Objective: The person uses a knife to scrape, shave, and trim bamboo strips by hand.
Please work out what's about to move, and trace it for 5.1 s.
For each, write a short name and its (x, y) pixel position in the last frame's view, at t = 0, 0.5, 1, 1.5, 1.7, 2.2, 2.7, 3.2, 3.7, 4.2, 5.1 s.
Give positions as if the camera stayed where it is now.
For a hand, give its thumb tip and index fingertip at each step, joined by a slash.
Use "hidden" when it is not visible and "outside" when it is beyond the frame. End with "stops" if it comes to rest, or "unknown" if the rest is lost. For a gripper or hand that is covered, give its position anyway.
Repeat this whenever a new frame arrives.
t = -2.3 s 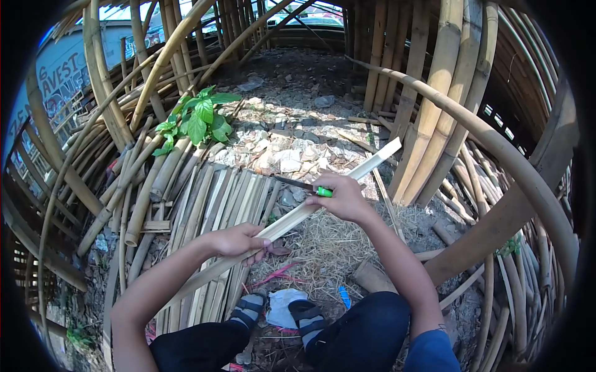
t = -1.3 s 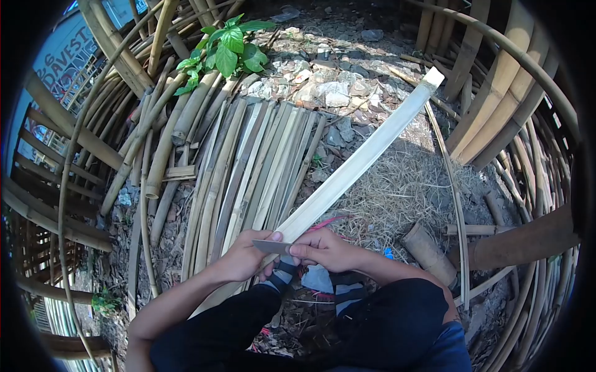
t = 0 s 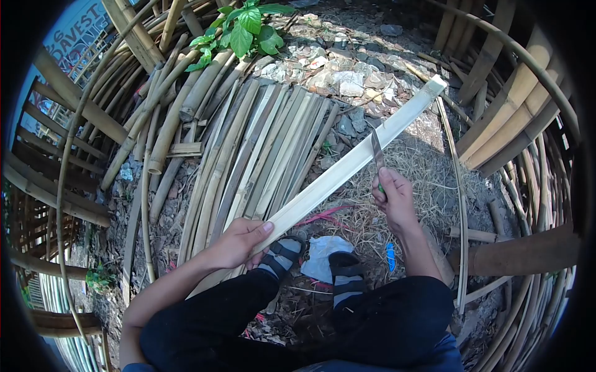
long pale bamboo strip: (319, 190) (337, 165) (344, 170) (344, 160) (345, 161) (356, 160) (360, 163) (350, 160) (346, 172) (345, 175) (347, 178)
knife with green handle: (380, 163) (306, 217) (309, 219) (347, 189) (372, 169) (425, 132) (452, 125) (409, 139) (463, 136) (431, 131) (314, 228)
left hand: (271, 222)/(269, 248) (295, 199)/(294, 219) (298, 201)/(291, 218) (291, 197)/(282, 217) (290, 202)/(281, 221) (282, 214)/(271, 231) (276, 222)/(264, 238) (269, 220)/(262, 237) (269, 223)/(263, 242) (266, 226)/(260, 246) (294, 213)/(290, 231)
right hand: (383, 167)/(374, 184) (299, 228)/(320, 222) (302, 226)/(329, 218) (341, 194)/(361, 195) (365, 173)/(380, 182) (427, 134)/(429, 153) (452, 128)/(450, 148) (414, 151)/(417, 159) (467, 139)/(452, 156) (434, 138)/(439, 147) (313, 230)/(316, 246)

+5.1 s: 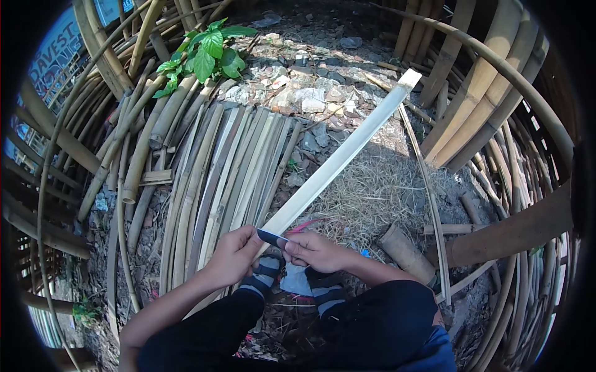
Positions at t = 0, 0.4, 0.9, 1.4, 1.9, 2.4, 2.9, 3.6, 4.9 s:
long pale bamboo strip: (309, 193) (305, 198) (303, 195) (299, 195) (309, 199) (303, 193) (305, 188) (314, 203) (291, 186)
knife with green handle: (283, 243) (275, 252) (290, 236) (318, 203) (291, 237) (299, 225) (311, 215) (418, 150) (288, 220)
left hand: (262, 231)/(262, 248) (262, 233)/(262, 246) (258, 231)/(257, 246) (253, 233)/(250, 249) (257, 237)/(254, 250) (253, 234)/(249, 247) (252, 232)/(247, 245) (240, 246)/(235, 258) (252, 217)/(249, 234)
right hand: (282, 244)/(288, 260) (275, 252)/(284, 270) (292, 232)/(296, 251) (321, 207)/(323, 224) (292, 233)/(304, 252) (301, 226)/(308, 244) (316, 216)/(321, 231) (424, 146)/(415, 164) (279, 225)/(302, 224)

